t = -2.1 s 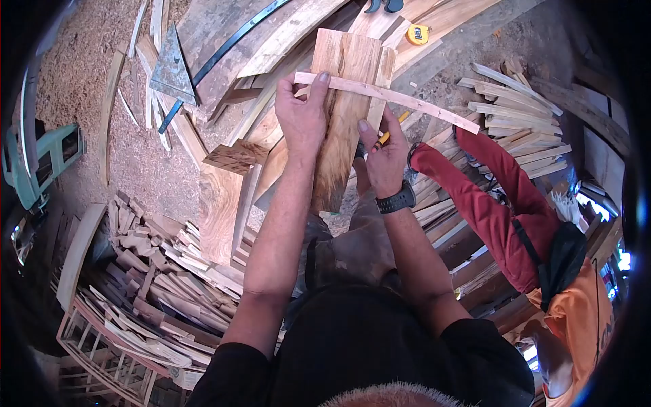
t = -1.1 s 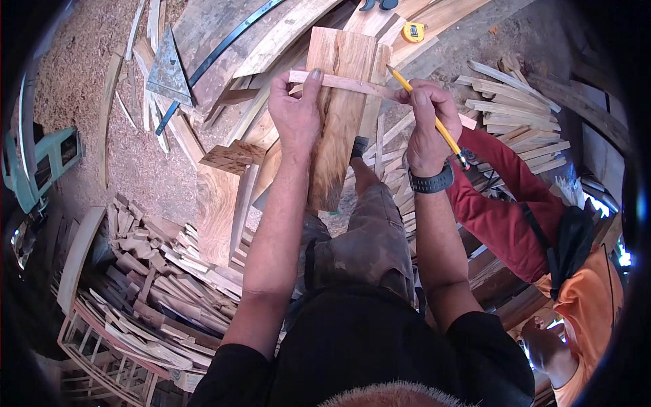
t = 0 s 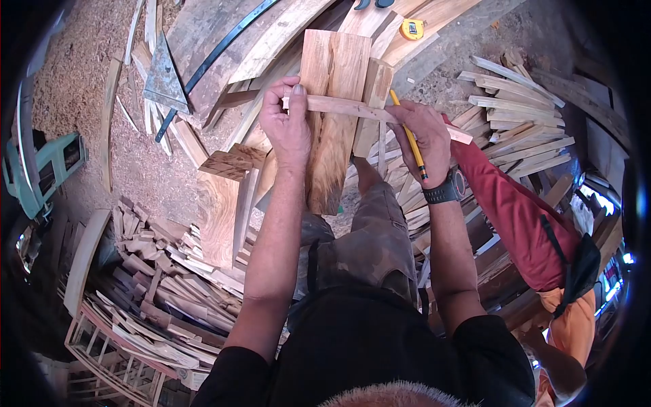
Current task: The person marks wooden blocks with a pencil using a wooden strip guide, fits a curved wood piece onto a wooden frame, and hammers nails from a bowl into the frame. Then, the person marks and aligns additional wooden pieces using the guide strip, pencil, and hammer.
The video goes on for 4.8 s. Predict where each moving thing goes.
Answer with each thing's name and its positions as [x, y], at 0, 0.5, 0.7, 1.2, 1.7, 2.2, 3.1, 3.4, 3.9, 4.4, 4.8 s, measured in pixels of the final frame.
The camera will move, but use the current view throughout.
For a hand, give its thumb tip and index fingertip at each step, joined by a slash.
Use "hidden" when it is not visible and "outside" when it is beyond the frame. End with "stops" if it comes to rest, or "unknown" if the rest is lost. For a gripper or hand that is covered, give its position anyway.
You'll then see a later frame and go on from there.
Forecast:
thin wooden guide strip with attached block: [374, 113] [383, 122] [395, 133] [443, 117] [376, 38] [233, 7] [230, 34] stops
yellow pencil: [409, 133] [418, 143] [428, 153] [467, 168] [431, 85] outside [412, 101] [403, 100] [402, 99] [397, 105] [395, 102]
left hand: [298, 85]/[298, 90] [289, 81]/[297, 86] [282, 80]/[295, 83] [357, 89]/[294, 55] [347, 93]/[293, 68] [342, 110]/[295, 88] stops
right hand: [397, 121]/[393, 106] [407, 133]/[402, 116] [416, 144]/[413, 129] [450, 148]/[457, 137] [407, 60]/[408, 42] outside [395, 75]/[383, 70] [384, 73]/[376, 69] [382, 72]/[376, 70] [376, 77]/[373, 75] [377, 73]/[375, 70]

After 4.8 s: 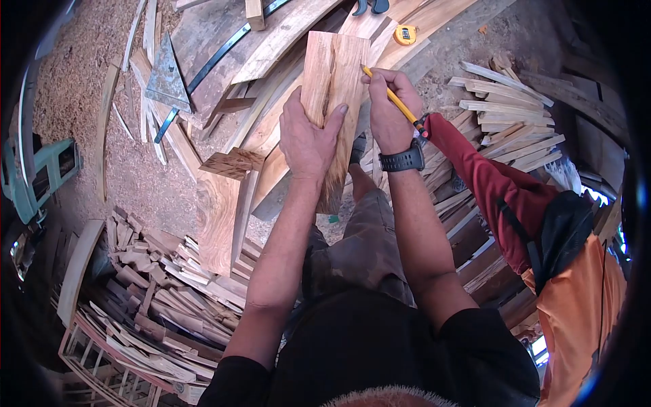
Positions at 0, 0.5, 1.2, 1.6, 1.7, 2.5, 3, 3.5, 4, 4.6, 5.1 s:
yellow pencil: [394, 99] [396, 87] [396, 99] [395, 100] [396, 99] [394, 104] [390, 113] [393, 111] [391, 113] [392, 115] [394, 110]
right hand: [376, 71]/[374, 69] [378, 61]/[373, 58] [377, 71]/[373, 68] [377, 73]/[372, 71] [377, 73]/[372, 71] [374, 78]/[372, 77] [373, 87]/[369, 86] [377, 84]/[373, 81] [373, 89]/[370, 87] [373, 89]/[370, 87] [375, 83]/[371, 80]

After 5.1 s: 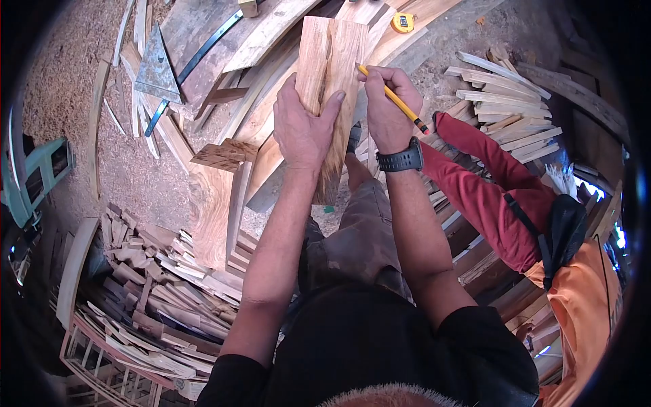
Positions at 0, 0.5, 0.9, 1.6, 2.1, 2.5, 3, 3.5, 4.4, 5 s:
yellow pencil: [393, 97] [397, 72] [397, 72] [421, 107] [424, 168] [399, 147] [386, 125] [363, 104] [360, 105] [310, 162]
right hand: [373, 69]/[369, 67] [377, 45]/[373, 44] [377, 47]/[373, 46] [411, 82]/[401, 76] [406, 139]/[396, 138] [386, 117]/[388, 104] [373, 98]/[377, 85] [335, 84]/[359, 69] [335, 86]/[359, 69] [273, 144]/[285, 104]

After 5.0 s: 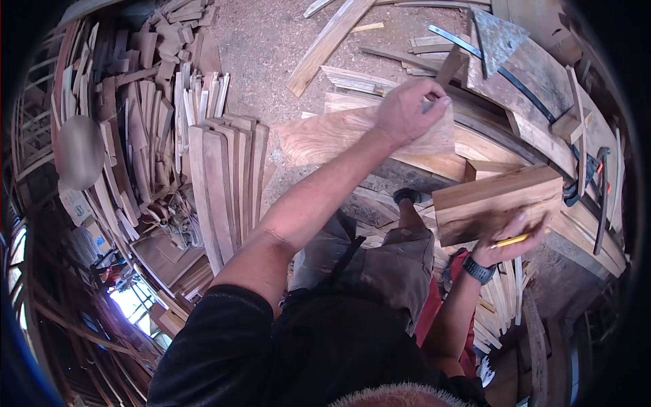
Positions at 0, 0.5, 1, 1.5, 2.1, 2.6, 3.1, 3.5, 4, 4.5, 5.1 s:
yellow pencil: [515, 239] [407, 128] [421, 151] [417, 146] [413, 141] [416, 129] [420, 131] [459, 162] [412, 203] [438, 250] [507, 285]
long wooden plank: [334, 33] [334, 33] [323, 44] [328, 41] [322, 32] [299, 18] [255, 45] [371, 114] [399, 177] [450, 246] [515, 271]
left hand: [447, 101]/[442, 93] [299, 69]/[300, 73] [316, 63]/[307, 52] [319, 65]/[308, 53] [309, 51]/[304, 46] [266, 36]/[264, 43] [178, 150]/[186, 149] [220, 243]/[223, 233] [241, 252]/[237, 246] [276, 285]/[282, 268] [417, 258]/[411, 265]
right hand: [520, 210]/[544, 210] [406, 104]/[437, 93] [428, 120]/[464, 118] [429, 134]/[468, 134] [419, 115]/[453, 107] [403, 106]/[439, 101] [409, 110]/[446, 105] [473, 138]/[467, 107] [433, 170]/[420, 145] [466, 221]/[451, 191] [534, 269]/[529, 234]

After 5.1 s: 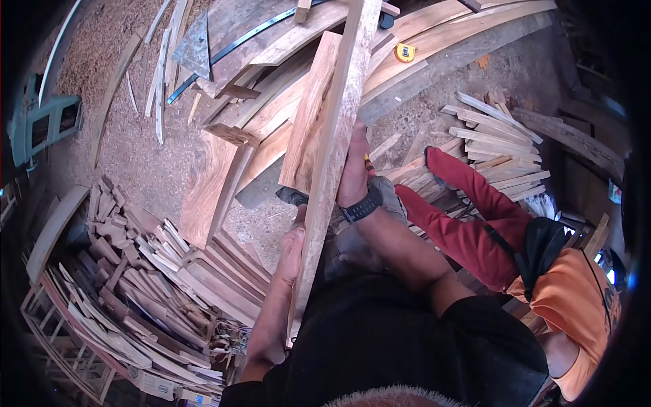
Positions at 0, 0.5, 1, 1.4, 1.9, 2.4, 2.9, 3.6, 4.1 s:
yellow pencil: [367, 162] [339, 141] [340, 149] [350, 154] [346, 151] [346, 151] [348, 153] [349, 152] [363, 157]
long wooden plank: [334, 153] [321, 138] [320, 138] [329, 137] [324, 139] [324, 136] [325, 138] [340, 131] [336, 128]
left hand: [297, 225]/[313, 231] [294, 214]/[306, 224] [292, 205]/[301, 210] [296, 199]/[307, 212] [288, 196]/[301, 206] [294, 194]/[308, 212] [292, 198]/[303, 212] [338, 151]/[331, 128] [352, 125]/[338, 115]
right hand: [364, 120]/[332, 108] [325, 113]/[347, 92] [331, 120]/[343, 99] [341, 124]/[355, 100] [341, 124]/[353, 106] [341, 124]/[354, 105] [340, 126]/[354, 106] [341, 125]/[355, 108] [356, 129]/[354, 109]

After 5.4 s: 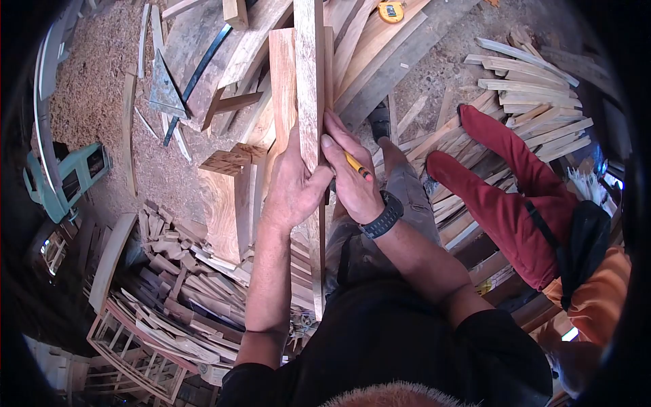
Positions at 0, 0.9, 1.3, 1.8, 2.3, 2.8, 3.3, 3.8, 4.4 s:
yellow pencil: [354, 163] [362, 161] [368, 157] [464, 46] [394, 55] [330, 74] [281, 95] [294, 81] hidden
long wooden plank: [310, 140] [313, 142] [313, 144] [317, 147] [316, 148] [318, 145] stops
left hand: [322, 163]/[307, 116] [324, 155]/[313, 125] [324, 152]/[312, 127] [325, 154]/[305, 125] [323, 151]/[311, 135] [326, 154]/[304, 127] stops
right hand: [328, 137]/[329, 110] [330, 134]/[326, 111] [334, 132]/[328, 111] [466, 24]/[422, 19] outside outside [258, 73]/[274, 53] [273, 64]/[280, 51] [271, 60]/[279, 46]

